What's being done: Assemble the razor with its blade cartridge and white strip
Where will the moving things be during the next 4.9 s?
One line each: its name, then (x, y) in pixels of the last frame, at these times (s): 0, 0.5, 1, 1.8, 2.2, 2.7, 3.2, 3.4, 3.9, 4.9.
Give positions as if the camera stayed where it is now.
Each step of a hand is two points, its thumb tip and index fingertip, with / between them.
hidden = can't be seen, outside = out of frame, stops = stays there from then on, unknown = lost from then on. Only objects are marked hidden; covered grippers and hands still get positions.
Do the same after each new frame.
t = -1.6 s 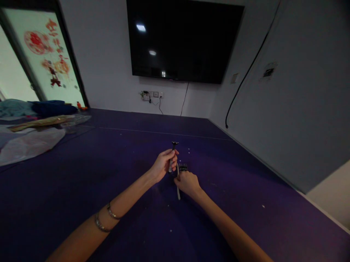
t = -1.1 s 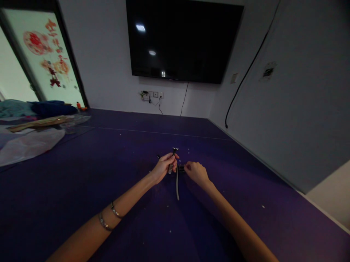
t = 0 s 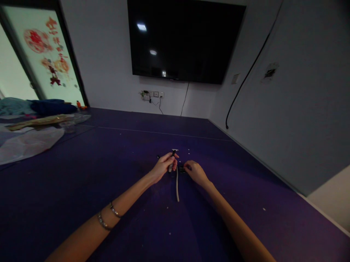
black and silver razor handle: (172, 161) (172, 160) (173, 163) (175, 167) (175, 167) (175, 167) (175, 167) (175, 167) (174, 165) (173, 162)
razor blade cartridge with pale edge: hidden (183, 163) (181, 158) (177, 157) (177, 157) (177, 158) (178, 157) (177, 157) (178, 155) (174, 147)
left hand: (176, 158)/(178, 158) (175, 158)/(176, 158) (180, 169)/(175, 166) (182, 172)/(176, 169) (182, 171)/(175, 169) (183, 171)/(178, 168) (182, 169)/(176, 168) (183, 169)/(175, 168) (181, 167)/(174, 167) (176, 156)/(178, 160)
right hand: (186, 168)/(183, 167) (188, 165)/(183, 162) (187, 161)/(182, 156) (184, 159)/(178, 151) (184, 159)/(178, 152) (185, 159)/(179, 156) (186, 159)/(181, 159) (186, 160)/(181, 160) (184, 159)/(180, 155) (171, 169)/(173, 176)

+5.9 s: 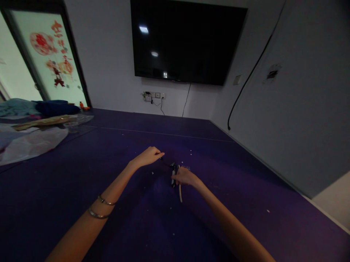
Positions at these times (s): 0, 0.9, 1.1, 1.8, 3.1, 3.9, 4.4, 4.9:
black razor blade cartridge: (162, 157) (160, 158) (160, 157) (161, 156) (179, 162) (181, 165) (183, 166) (186, 167)
left hand: (165, 154)/(158, 161) (160, 162)/(160, 153) (161, 161)/(160, 152) (164, 158)/(164, 151) (181, 168)/(184, 157) (181, 166)/(182, 165) (180, 168)/(181, 165) (183, 173)/(185, 163)
right hand: (173, 178)/(177, 183) (201, 168)/(201, 164) (201, 168)/(201, 164) (202, 168)/(201, 164) (183, 165)/(183, 164) (186, 166)/(184, 164) (188, 167)/(187, 166) (192, 167)/(191, 166)

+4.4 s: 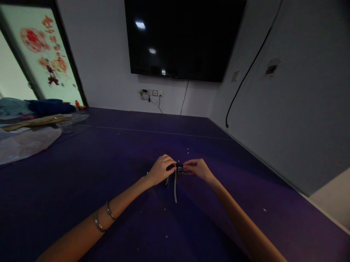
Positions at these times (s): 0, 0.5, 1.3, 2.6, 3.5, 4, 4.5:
left hand: (176, 168)/(177, 164) (179, 172)/(182, 162) (180, 174)/(183, 169) (180, 174)/(184, 170) (181, 174)/(185, 166) (176, 166)/(174, 166) (171, 178)/(166, 180)

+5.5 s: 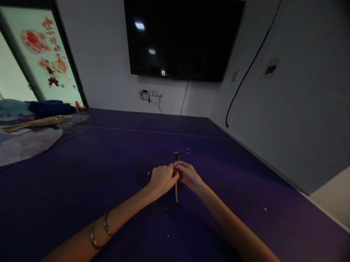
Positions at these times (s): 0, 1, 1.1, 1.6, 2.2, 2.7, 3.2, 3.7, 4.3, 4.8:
black and silver razor handle: (177, 164) (226, 178) (226, 178) hidden hidden (225, 178) stops
long white strip: (176, 188) (178, 184) (178, 184) (181, 182) (209, 183) (241, 184) (240, 186) (256, 201) stops
clear tray of blade cartridges: (184, 169) (184, 169) (184, 169) (184, 169) (184, 169) (184, 169) (184, 169) (202, 179) (243, 175) (243, 178)
razor blade cartridge with pale edge: (177, 153) (218, 167) (218, 167) hidden hidden (219, 167) stops
left hand: (177, 171)/(172, 171) (182, 182)/(174, 184) (180, 182)/(174, 184) (179, 180)/(176, 183) (196, 184)/(191, 183) (183, 173)/(183, 162) (183, 172)/(184, 162) (201, 186)/(202, 168) (177, 173)/(176, 165) (176, 173)/(176, 168)
right hand: (175, 165)/(176, 164) (224, 175)/(222, 175) (224, 175)/(222, 175) (204, 171)/(202, 167) (202, 168)/(200, 166) (232, 174)/(231, 176) (232, 175)/(231, 175) (206, 189)/(200, 171) (249, 181)/(239, 169) (249, 184)/(238, 172)

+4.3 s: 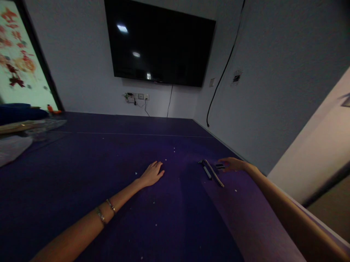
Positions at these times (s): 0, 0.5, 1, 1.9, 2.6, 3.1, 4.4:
left hand: (164, 171)/(163, 164) (163, 172)/(164, 168) (164, 171)/(164, 167) (138, 166)/(138, 162) (135, 169)/(136, 164) stops
right hand: (225, 171)/(218, 162) (225, 174)/(217, 166) (222, 170)/(218, 163) (177, 175)/(179, 167) (179, 174)/(179, 168) (179, 174)/(179, 167) (209, 175)/(209, 175)

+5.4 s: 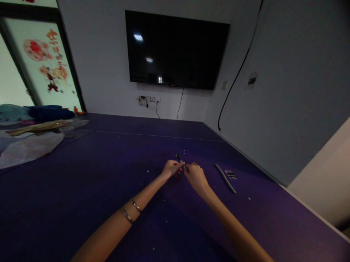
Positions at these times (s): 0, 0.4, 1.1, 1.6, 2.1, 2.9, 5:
black and silver razor handle: (182, 164) (178, 168) (161, 167) stops
long white strip: (225, 178) (225, 178) (224, 176) (225, 177) (211, 172) (172, 169) (172, 170)
razor blade cartridge with pale edge: (178, 156) (174, 159) (162, 159) stops
left hand: (185, 162)/(183, 169) (179, 164)/(176, 172) (162, 163)/(161, 165) (165, 165)/(161, 167) (164, 166)/(161, 168) (165, 167)/(163, 168) (158, 162)/(157, 166)
right hand: (187, 169)/(185, 171) (180, 172)/(179, 174) (225, 175)/(225, 179) (225, 178)/(230, 184) (210, 172)/(214, 179) (170, 170)/(174, 172) (232, 176)/(228, 171)

